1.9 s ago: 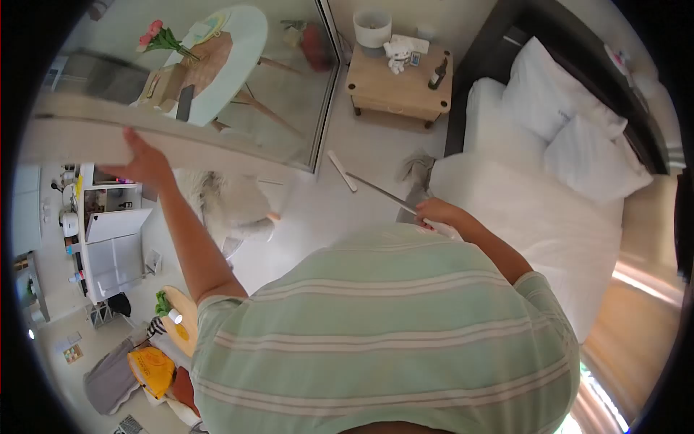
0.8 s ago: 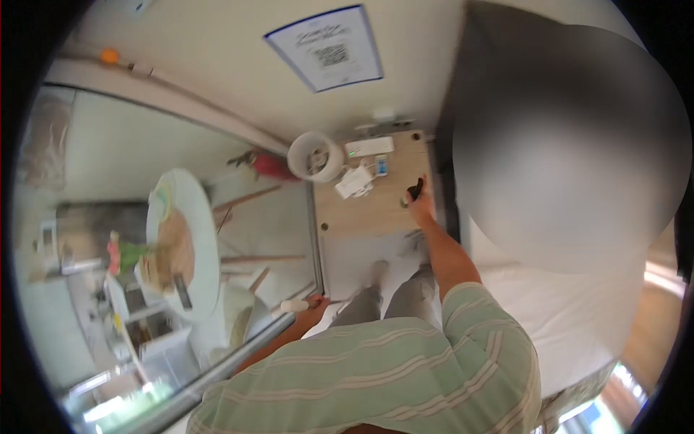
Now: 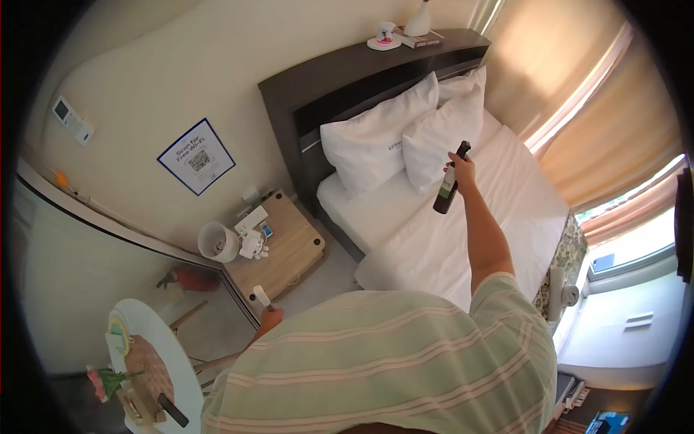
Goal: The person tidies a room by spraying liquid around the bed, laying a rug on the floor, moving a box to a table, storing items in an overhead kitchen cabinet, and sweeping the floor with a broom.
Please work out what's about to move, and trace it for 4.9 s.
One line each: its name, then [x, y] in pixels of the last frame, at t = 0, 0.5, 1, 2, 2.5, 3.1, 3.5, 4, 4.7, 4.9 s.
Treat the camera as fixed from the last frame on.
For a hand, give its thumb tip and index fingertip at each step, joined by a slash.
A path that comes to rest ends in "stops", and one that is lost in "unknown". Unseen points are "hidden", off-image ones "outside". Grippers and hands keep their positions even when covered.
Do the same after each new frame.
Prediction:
long-handled white broom: [266, 302] [279, 293] [303, 265] [325, 237] [308, 276] [302, 328] [308, 356] [304, 389] [255, 348] [256, 336]
dark spray bottle: [450, 181] [516, 138] [578, 209] [472, 318] [503, 197] [409, 231] [436, 280] [294, 307] [255, 331] [253, 321]
left hand: [280, 311]/[277, 318] [306, 298]/[303, 304] [333, 274]/[328, 279] [344, 260]/[339, 263] [331, 289]/[327, 293] [332, 332]/[324, 336] [332, 356]/[330, 362] [304, 382]/[305, 388] [266, 336]/[260, 338] [262, 324]/[256, 328]
right hand: [450, 154]/[452, 155] [519, 114]/[521, 118] [589, 188]/[591, 197] [480, 298]/[482, 301] [510, 173]/[509, 180] [399, 223]/[401, 219] [427, 281]/[432, 278] [280, 317]/[276, 301] [241, 340]/[241, 333] [248, 327]/[239, 319]

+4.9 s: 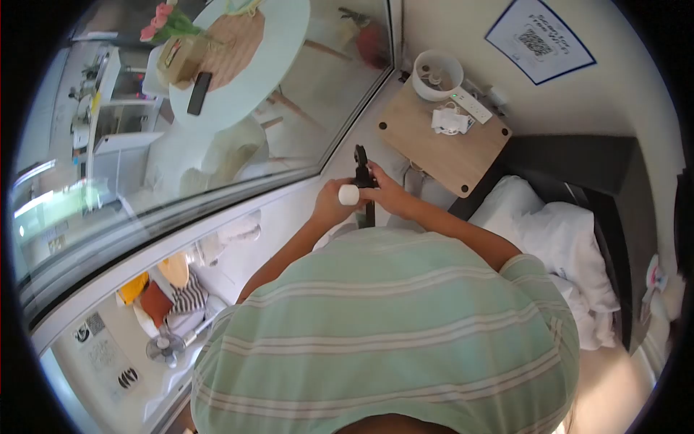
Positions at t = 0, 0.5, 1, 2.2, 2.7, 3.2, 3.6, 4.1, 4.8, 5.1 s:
long-handled white broom: [349, 195] [313, 241] [248, 318] [295, 271] [300, 260] [333, 164] [300, 257] [222, 286] [228, 320] [203, 273]
dark spray bottle: [365, 182] [307, 224] hidden [240, 255] [242, 298] [264, 330] [251, 329] [258, 365] [250, 358] [259, 358]
left hand: [367, 202]/[359, 189] [325, 241]/[321, 224] [291, 311]/[295, 295] [238, 251]/[240, 246] [236, 291]/[240, 291] [259, 323]/[262, 325] [246, 323]/[250, 325] [250, 359]/[256, 360] [244, 356]/[252, 357] [252, 356]/[260, 358]
right hand: [358, 191]/[362, 164] [296, 247]/[304, 228] [255, 324]/[259, 318] [333, 306]/[338, 291] [324, 278]/[326, 284] [340, 177]/[341, 179] [313, 278]/[316, 279] [232, 290]/[235, 291] [226, 310]/[228, 309] [195, 263]/[200, 256]

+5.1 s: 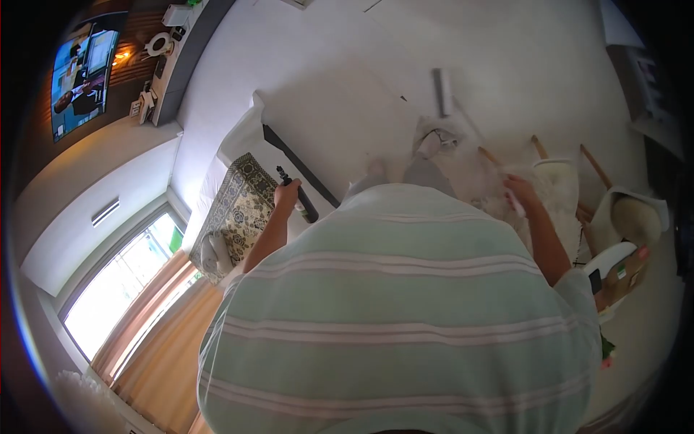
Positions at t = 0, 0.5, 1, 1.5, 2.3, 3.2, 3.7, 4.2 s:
long-handled white broom: [474, 132] [402, 94] [258, 102] [396, 58] outside outside outside outside
dark spray bottle: [298, 195] [273, 171] [204, 150] [207, 154] [192, 50] [166, 38] [173, 26] [167, 30]
left hand: [298, 180]/[294, 185] [276, 160]/[273, 162] [205, 142]/[208, 147] [207, 144]/[209, 149] [195, 40]/[195, 47] [169, 33]/[169, 39] [175, 20]/[175, 26] [169, 26]/[168, 32]
right hand: [506, 181]/[506, 176] [434, 148]/[440, 137] [273, 110]/[282, 107] [393, 82]/[398, 82] outside outside outside outside

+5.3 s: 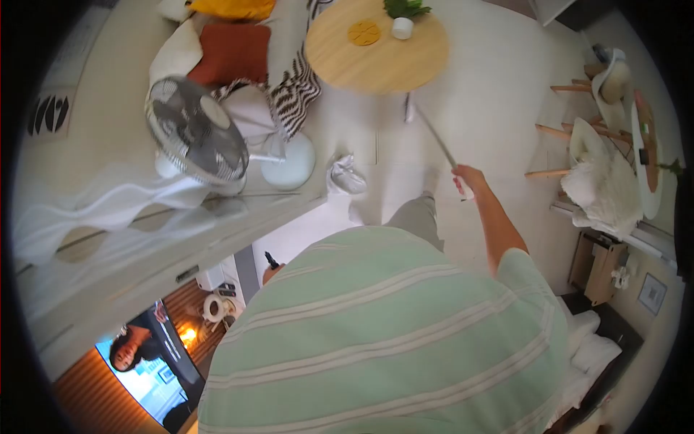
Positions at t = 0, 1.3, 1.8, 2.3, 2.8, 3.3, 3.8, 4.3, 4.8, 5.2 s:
long-handled white broom: [437, 141] [510, 221] [504, 79] [530, 171] [558, 82] [602, 94] [608, 92] [610, 93] [605, 97] [605, 97]
dark spray bottle: [271, 261] [420, 23] [436, 5] [451, 4] [504, 7] [529, 13] [551, 2] [579, 17] [627, 65] [652, 127]
left hand: [284, 266]/[283, 271] [431, 22]/[421, 23] [446, 4]/[439, 6] [459, 3]/[453, 5] [513, 8]/[505, 7] [534, 14]/[527, 12] [556, 5]/[552, 4] [583, 20]/[579, 18] [630, 68]/[627, 66] [656, 133]/[653, 129]
right hand: [454, 170]/[453, 170] [505, 212]/[506, 211] [517, 80]/[516, 81] [536, 166]/[534, 167] [587, 100]/[586, 105] [634, 101]/[634, 104] [636, 92]/[637, 94] [636, 92]/[638, 94] [638, 99]/[641, 99] [646, 198]/[653, 215]

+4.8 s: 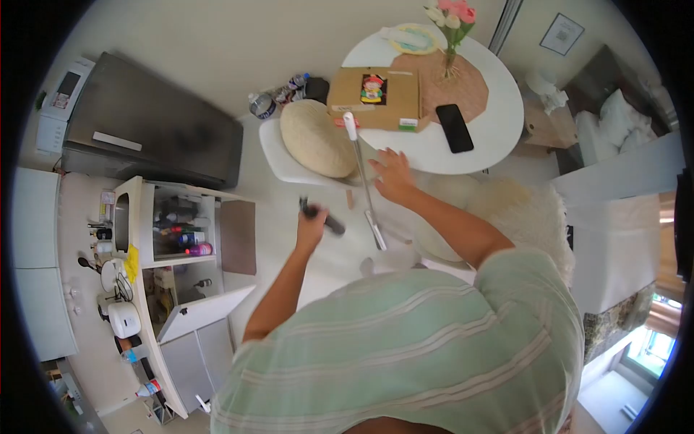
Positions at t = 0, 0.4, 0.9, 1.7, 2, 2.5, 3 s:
dark spray bottle: [323, 218] [419, 135] [423, 134] hidden hidden hidden hidden
fluffy white rug: [526, 222] [526, 222] [551, 264] [442, 418] outside outside [391, 432]
left hand: [325, 209]/[321, 211] [430, 127]/[418, 127] [441, 130]/[420, 119] [467, 391]/[470, 386] outside outside [414, 428]/outside
right hand: [377, 180]/[372, 163] [553, 238]/[574, 223] [583, 304]/[591, 301] outside outside outside outside

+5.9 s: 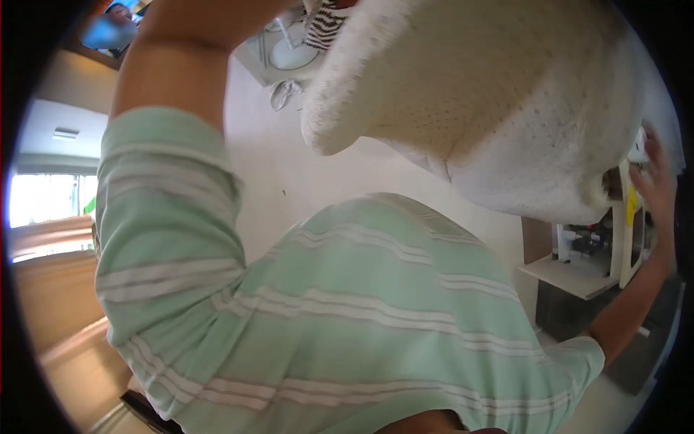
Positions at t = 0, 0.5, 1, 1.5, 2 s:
fluffy white rug: [477, 103] [491, 139] [501, 142] [541, 149] [568, 183]
right hand: [635, 171]/[646, 140] [623, 83]/[615, 58] unknown

